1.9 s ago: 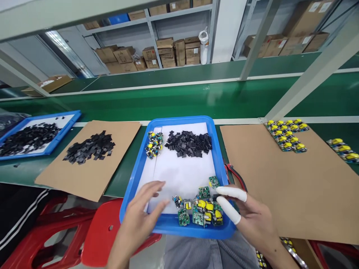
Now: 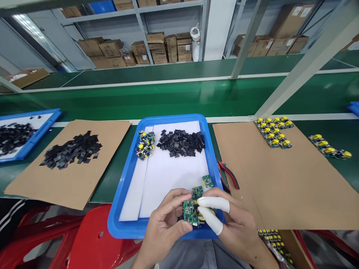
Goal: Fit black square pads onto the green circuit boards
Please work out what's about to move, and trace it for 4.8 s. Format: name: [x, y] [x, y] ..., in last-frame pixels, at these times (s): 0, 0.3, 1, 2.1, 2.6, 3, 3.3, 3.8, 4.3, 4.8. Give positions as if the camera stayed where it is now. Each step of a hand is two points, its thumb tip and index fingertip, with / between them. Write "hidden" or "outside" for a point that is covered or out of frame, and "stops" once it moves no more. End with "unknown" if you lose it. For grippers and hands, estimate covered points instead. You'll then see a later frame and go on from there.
green circuit board with yellow transformer: [190, 211] [191, 210] [193, 210] [189, 209] [185, 206] [182, 203] [184, 207] [199, 222] [197, 222] [198, 218]
black square pad: [195, 203] hidden hidden [192, 208] [188, 205] [188, 205] [188, 205] hidden hidden hidden
left hand: [192, 224]/[191, 197] [193, 220]/[191, 197] [197, 221]/[194, 200] [187, 214]/[187, 197] [185, 215]/[183, 197] [182, 210]/[180, 193] [188, 214]/[185, 196] [206, 231]/[203, 207] [199, 228]/[203, 204] [201, 228]/[206, 208]
right hand: [205, 212]/[198, 203] [206, 213]/[198, 206] [203, 216]/[192, 212] [200, 221]/[195, 208] [204, 219]/[190, 213] [200, 219]/[184, 210] [197, 217]/[190, 208] [205, 218]/[203, 210] [204, 222]/[203, 210] [206, 219]/[201, 211]

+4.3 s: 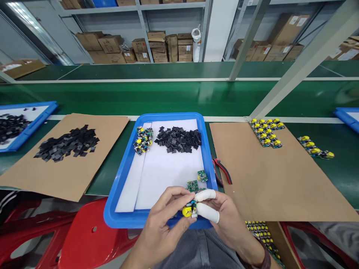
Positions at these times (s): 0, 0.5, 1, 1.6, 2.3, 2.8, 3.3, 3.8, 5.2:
green circuit board with yellow transformer: [190, 210] [191, 207] [151, 191] [188, 204] [192, 205] [191, 203] [190, 201] [188, 204] [183, 202]
black square pad: hidden hidden [211, 198] hidden hidden hidden hidden hidden [185, 198]
left hand: [192, 217]/[196, 195] [194, 216]/[199, 198] [165, 200]/[164, 187] [188, 212]/[188, 198] [187, 213]/[193, 200] [189, 210]/[195, 197] [186, 209]/[192, 196] [185, 210]/[190, 195] [184, 207]/[183, 196]
right hand: [197, 210]/[197, 201] [199, 208]/[195, 202] [208, 202]/[209, 195] [196, 209]/[200, 205] [199, 209]/[197, 213] [201, 207]/[196, 214] [200, 204]/[194, 209] [191, 203]/[188, 200] [192, 209]/[184, 199]

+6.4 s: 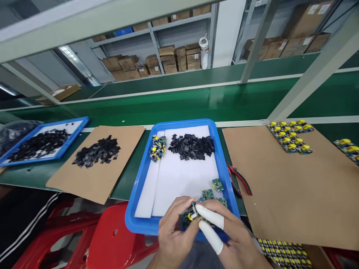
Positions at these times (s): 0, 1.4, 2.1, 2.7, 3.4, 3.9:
green circuit board with yellow transformer: hidden hidden hidden [182, 191] [192, 195] [198, 206]
black square pad: hidden hidden [184, 189] [225, 199] [217, 202] [211, 207]
left hand: [199, 218]/[195, 204] [191, 210]/[195, 208] [182, 195]/[185, 196] [183, 194]/[186, 186] [185, 192]/[192, 184] [201, 217]/[197, 196]

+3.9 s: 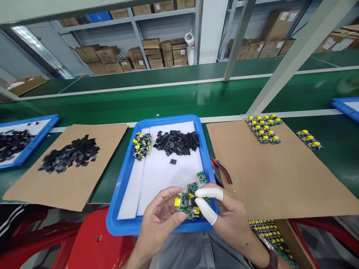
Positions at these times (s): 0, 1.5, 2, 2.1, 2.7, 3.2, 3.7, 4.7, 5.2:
green circuit board with yellow transformer: [182, 202] [185, 205] [184, 208] [185, 205] [184, 204] [186, 205] [186, 207] [131, 149] hidden
left hand: [185, 212]/[181, 192] [187, 216]/[183, 201] [188, 219]/[183, 203] [188, 217]/[183, 201] [186, 212]/[183, 200] [184, 214]/[185, 205] [186, 214]/[186, 204] [135, 152]/[135, 145] [182, 206]/[192, 191]
right hand: [200, 201]/[197, 197] [196, 205]/[191, 207] [194, 206]/[190, 211] [194, 204]/[190, 209] [195, 208]/[190, 208] [195, 208]/[190, 213] [192, 208]/[189, 198] [207, 209]/[199, 198] [184, 171]/[181, 175]

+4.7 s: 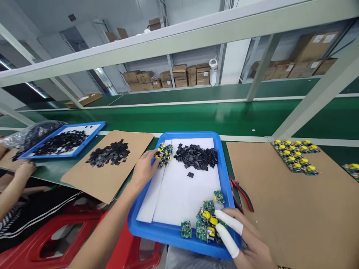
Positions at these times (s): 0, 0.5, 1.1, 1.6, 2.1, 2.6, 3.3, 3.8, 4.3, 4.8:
black square pad: [191, 174] [191, 174] [201, 180] [221, 201] [210, 206] [208, 207] hidden hidden hidden hidden
green circuit board with yellow transformer: hidden hidden [182, 192] [199, 199] [203, 209] [201, 211] [202, 212] [203, 214] stops
left hand: [161, 158]/[161, 151] [198, 218]/[209, 205] [180, 202]/[185, 189] [194, 206]/[197, 193] [210, 218]/[207, 199] [205, 220]/[201, 201] [202, 220]/[202, 205] [203, 221]/[206, 209] stops
right hand: [224, 228]/[217, 213] [202, 184]/[198, 187] [203, 180]/[196, 178] [227, 205]/[223, 198] [217, 211]/[215, 203] [215, 210]/[212, 201] [210, 214]/[206, 210] [212, 215]/[206, 218] [209, 215]/[205, 220] [211, 215]/[204, 217]

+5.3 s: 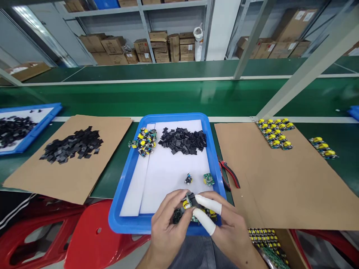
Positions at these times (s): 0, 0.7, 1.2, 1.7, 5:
green circuit board with yellow transformer: [187, 202] [183, 202] [138, 153] [142, 140] hidden
green circuit board with yellow transformer: [188, 179] [188, 179] [188, 179] [188, 179] [195, 196]
left hand: [189, 208]/[189, 193] [184, 207]/[185, 196] [144, 162]/[146, 151] [146, 143]/[145, 134] [202, 210]/[197, 190]
right hand: [199, 212]/[194, 200] [196, 215]/[182, 209] [208, 208]/[204, 193] unknown

